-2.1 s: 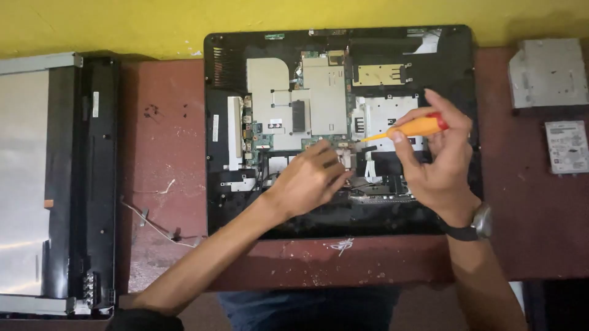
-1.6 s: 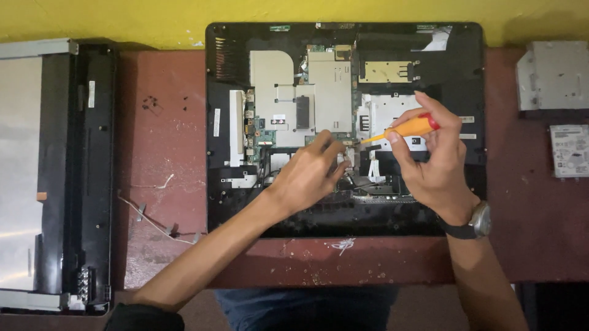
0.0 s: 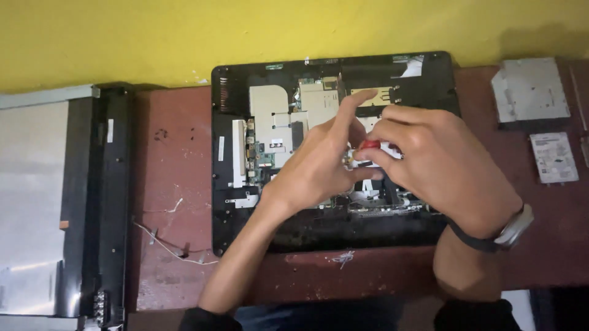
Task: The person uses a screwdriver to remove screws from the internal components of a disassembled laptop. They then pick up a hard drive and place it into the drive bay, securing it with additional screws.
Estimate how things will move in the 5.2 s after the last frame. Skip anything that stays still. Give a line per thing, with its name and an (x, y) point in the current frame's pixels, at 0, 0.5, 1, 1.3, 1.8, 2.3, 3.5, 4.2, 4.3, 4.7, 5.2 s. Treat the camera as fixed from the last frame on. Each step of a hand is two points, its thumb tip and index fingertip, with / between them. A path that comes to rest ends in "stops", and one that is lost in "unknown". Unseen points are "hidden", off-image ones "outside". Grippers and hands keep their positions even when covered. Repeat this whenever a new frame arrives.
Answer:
left hand: (378, 176)/(375, 94) (380, 167)/(384, 107) (381, 161)/(385, 100) (370, 155)/(374, 83) (368, 155)/(373, 82) (368, 154)/(373, 80) (367, 157)/(383, 91) (364, 156)/(380, 86) (376, 166)/(381, 89) (372, 161)/(378, 93) (372, 154)/(380, 98)
right hand: (367, 147)/(382, 150) (367, 147)/(380, 131) (373, 141)/(384, 137) (383, 152)/(362, 137) (384, 152)/(366, 136) (362, 162)/(359, 117) (381, 150)/(378, 141) (372, 153)/(376, 138) (366, 150)/(378, 139) (371, 160)/(367, 137) (377, 144)/(382, 146)

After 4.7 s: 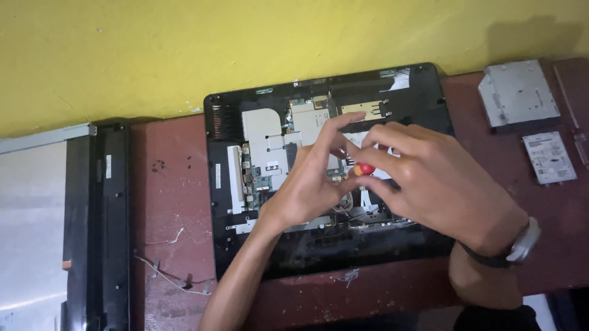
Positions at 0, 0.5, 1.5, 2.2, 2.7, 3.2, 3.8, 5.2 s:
orange screwdriver with red cap: (360, 170) (356, 167) (501, 160) (527, 181) outside (431, 151) (416, 145) (401, 123)
tiny black screw: hidden hidden hidden hidden hidden hidden (241, 132) (264, 147)
left hand: (365, 181)/(362, 116) (364, 173)/(365, 120) (379, 186)/(352, 102) (352, 177)/(343, 127) (308, 155)/(299, 117) (326, 183)/(328, 174) (230, 141)/(230, 131) (263, 146)/(256, 140)
right hand: (363, 180)/(357, 158) (368, 163)/(374, 164) (570, 148)/(552, 144) (517, 181)/(530, 191) (534, 161)/(536, 168) (345, 169)/(334, 164) (454, 154)/(456, 148) (445, 107)/(480, 75)

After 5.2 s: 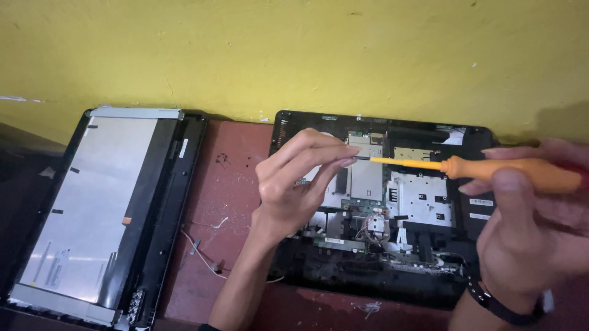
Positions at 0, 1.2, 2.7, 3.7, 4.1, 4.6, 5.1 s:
orange screwdriver with red cap: (465, 168) (406, 120) (366, 133) (364, 137) (359, 132) (351, 127) (352, 132)
tiny black screw: (355, 157) (348, 133) hidden hidden hidden hidden hidden
left hand: (353, 157)/(352, 150) (355, 143)/(354, 117) (340, 153)/(353, 146) (342, 156)/(354, 147) (342, 156)/(352, 147) (341, 158)/(347, 144) (341, 155)/(352, 146)
right hand: (509, 163)/(545, 143) (407, 118)/(457, 93) (359, 141)/(372, 112) (358, 143)/(372, 113) (358, 139)/(364, 109) (348, 118)/(344, 106) (351, 122)/(347, 110)

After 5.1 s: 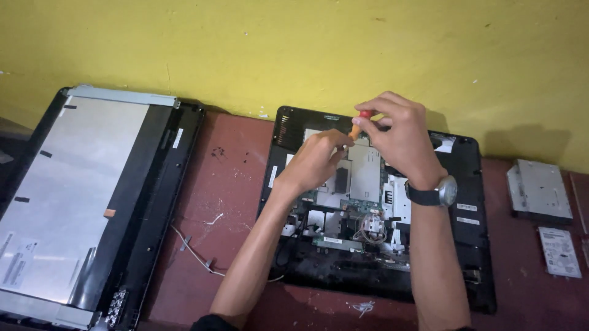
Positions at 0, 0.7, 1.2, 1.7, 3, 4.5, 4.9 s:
left hand: (342, 152)/(352, 144) (341, 153)/(350, 146) (349, 152)/(357, 139) (350, 146)/(361, 135) (317, 155)/(321, 137) (313, 156)/(317, 138) (313, 156)/(318, 137)
right hand: (357, 120)/(354, 108) (357, 125)/(351, 112) (369, 131)/(366, 119) (368, 129)/(369, 115) (361, 130)/(361, 117) (363, 129)/(362, 120) (365, 129)/(357, 118)

